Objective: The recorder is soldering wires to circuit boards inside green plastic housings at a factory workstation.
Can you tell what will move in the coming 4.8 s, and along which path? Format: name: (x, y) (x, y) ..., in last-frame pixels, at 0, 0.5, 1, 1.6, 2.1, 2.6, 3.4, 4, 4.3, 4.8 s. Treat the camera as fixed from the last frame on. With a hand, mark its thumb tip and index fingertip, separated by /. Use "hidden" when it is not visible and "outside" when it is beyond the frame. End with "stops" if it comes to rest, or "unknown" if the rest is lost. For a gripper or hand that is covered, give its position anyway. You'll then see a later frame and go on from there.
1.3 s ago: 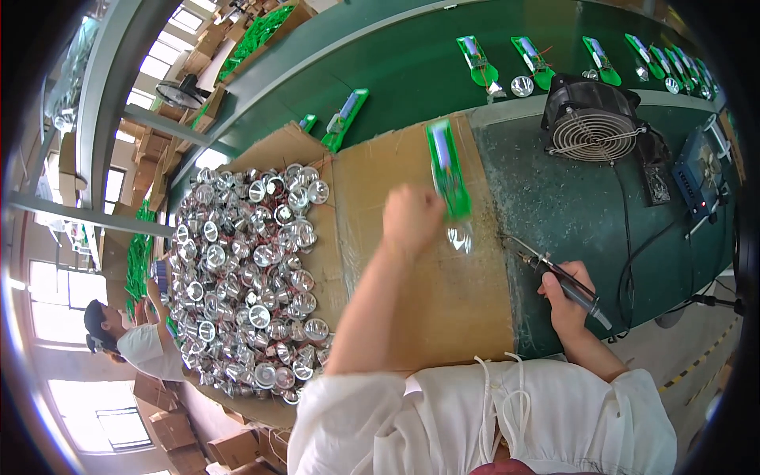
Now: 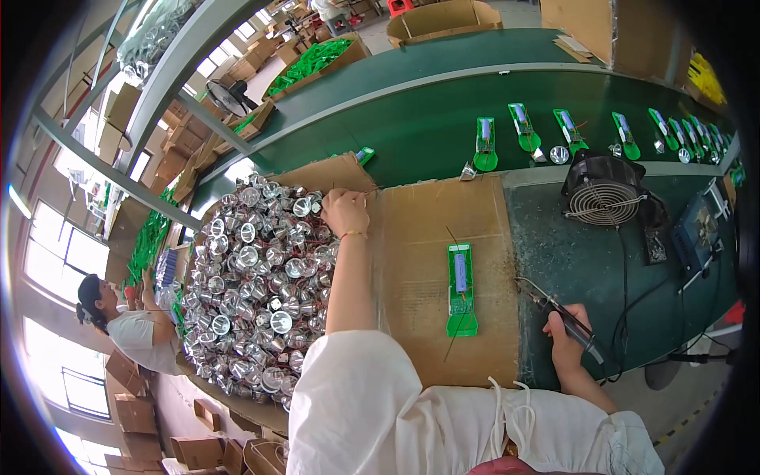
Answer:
soldering iron with solder feeder: (572, 327) (566, 330) (532, 335) (537, 335) (544, 335) (536, 335) (535, 332) (541, 338) (560, 333) (568, 328)
silver reflector cup with wires: hidden (419, 338) hidden hidden hidden hidden hidden hidden (447, 166) (447, 166)
left hand: (360, 194)/(354, 196) (424, 306)/(425, 305) (447, 314)/(444, 317) (455, 316)/(451, 317) (455, 316)/(452, 318) (454, 312)/(450, 315) (451, 310)/(448, 316) (453, 310)/(450, 316) (449, 307)/(443, 311) (420, 159)/(401, 148)
right hand: (552, 313)/(558, 312) (545, 321)/(551, 319) (510, 330)/(520, 329) (515, 330)/(524, 327) (525, 327)/(533, 325) (516, 327)/(525, 326) (512, 322)/(520, 323) (522, 330)/(531, 329) (542, 322)/(551, 322) (545, 310)/(553, 312)

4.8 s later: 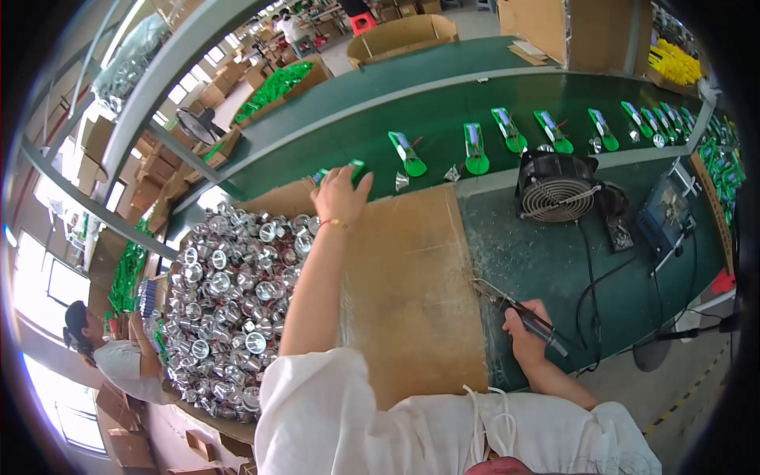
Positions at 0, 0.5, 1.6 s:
soldering iron with solder feeder: (533, 323) (530, 310) (535, 290)
left hand: (368, 180)/(351, 171) (192, 331)/(168, 322) (185, 352)/(183, 353)
right hand: (507, 309)/(516, 310) (512, 298)/(515, 299) (517, 280)/(517, 281)

